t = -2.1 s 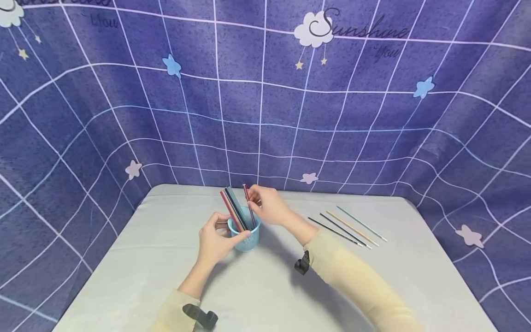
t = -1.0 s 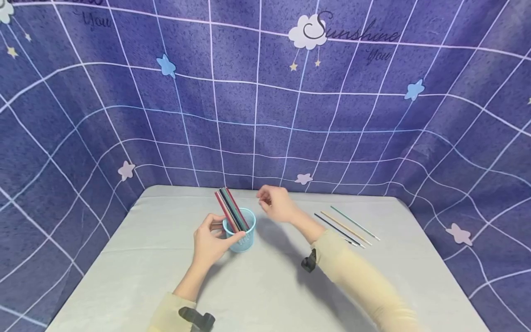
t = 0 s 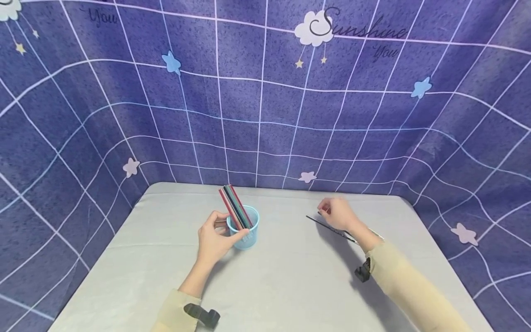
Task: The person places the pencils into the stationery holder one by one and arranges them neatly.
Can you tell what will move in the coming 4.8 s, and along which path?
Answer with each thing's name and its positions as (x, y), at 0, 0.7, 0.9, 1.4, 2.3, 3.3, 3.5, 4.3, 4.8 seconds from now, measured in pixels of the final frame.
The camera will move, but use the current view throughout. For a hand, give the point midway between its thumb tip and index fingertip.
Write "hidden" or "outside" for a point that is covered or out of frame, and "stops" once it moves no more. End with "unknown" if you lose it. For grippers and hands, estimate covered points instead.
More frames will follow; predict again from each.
black pencil: (331, 229) (329, 229) (328, 225) (310, 208) (260, 186) (238, 209) stops
right hand: (314, 210) (318, 224) (315, 219) (296, 201) (256, 183) (234, 210) (233, 209) (235, 206) (261, 193)

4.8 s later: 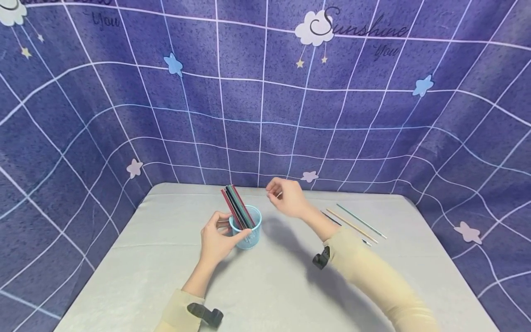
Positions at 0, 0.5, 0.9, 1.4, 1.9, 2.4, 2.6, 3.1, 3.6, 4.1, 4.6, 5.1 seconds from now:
dark blue pencil: (345, 229) (345, 229) (345, 229) (345, 229) (342, 227) (332, 206) (317, 193) (281, 179) (254, 202) (248, 212) (243, 210) (240, 208)
right hand: (263, 193) (294, 190) (313, 195) (328, 212) (332, 223) (321, 199) (308, 188) (274, 177) (249, 197) (242, 211) (238, 208) (235, 208)

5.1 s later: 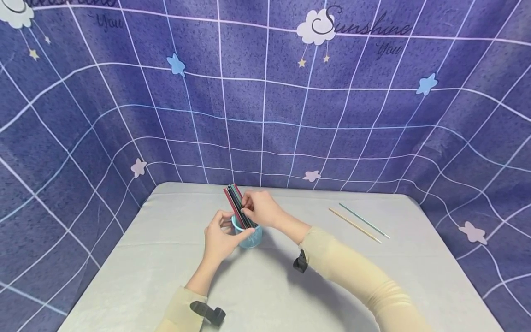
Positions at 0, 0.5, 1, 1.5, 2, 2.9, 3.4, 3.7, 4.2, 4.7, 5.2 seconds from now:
yellow pencil: (355, 225) (355, 225) (355, 225) (355, 225) (350, 221) (340, 207) (317, 188) (307, 178) (281, 182) (258, 199) (250, 206)
right hand: (238, 208) (255, 192) (286, 185) (322, 195) (338, 214) (331, 201) (314, 182) (304, 176) (278, 180) (254, 195) (246, 206)

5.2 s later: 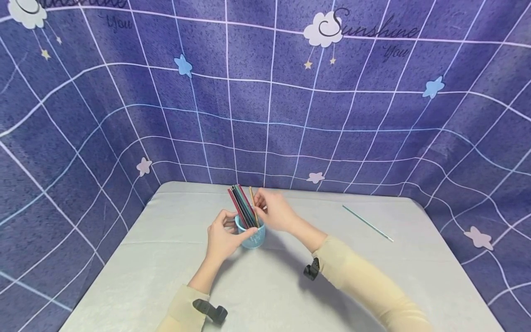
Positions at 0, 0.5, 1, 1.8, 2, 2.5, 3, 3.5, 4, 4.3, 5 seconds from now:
teal pencil: (368, 223) (368, 223) (368, 223) (368, 223) (368, 223) (368, 223) (364, 221) (363, 220) (337, 207) (317, 197) (273, 190)
right hand: (249, 207) (244, 207) (259, 193) (324, 184) (333, 189) (347, 204) (352, 218) (353, 216) (327, 200) (311, 188) (271, 185)

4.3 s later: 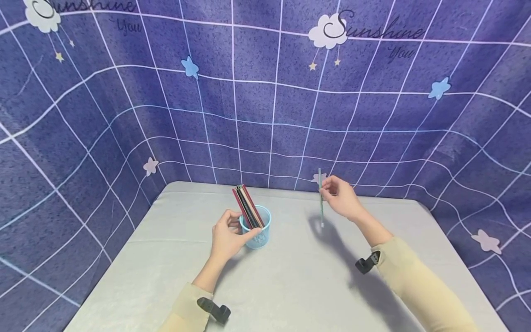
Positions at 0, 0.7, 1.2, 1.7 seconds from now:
teal pencil: (321, 197) (277, 189) (264, 203) (256, 203)
right hand: (315, 189) (275, 185) (260, 198) (251, 199)

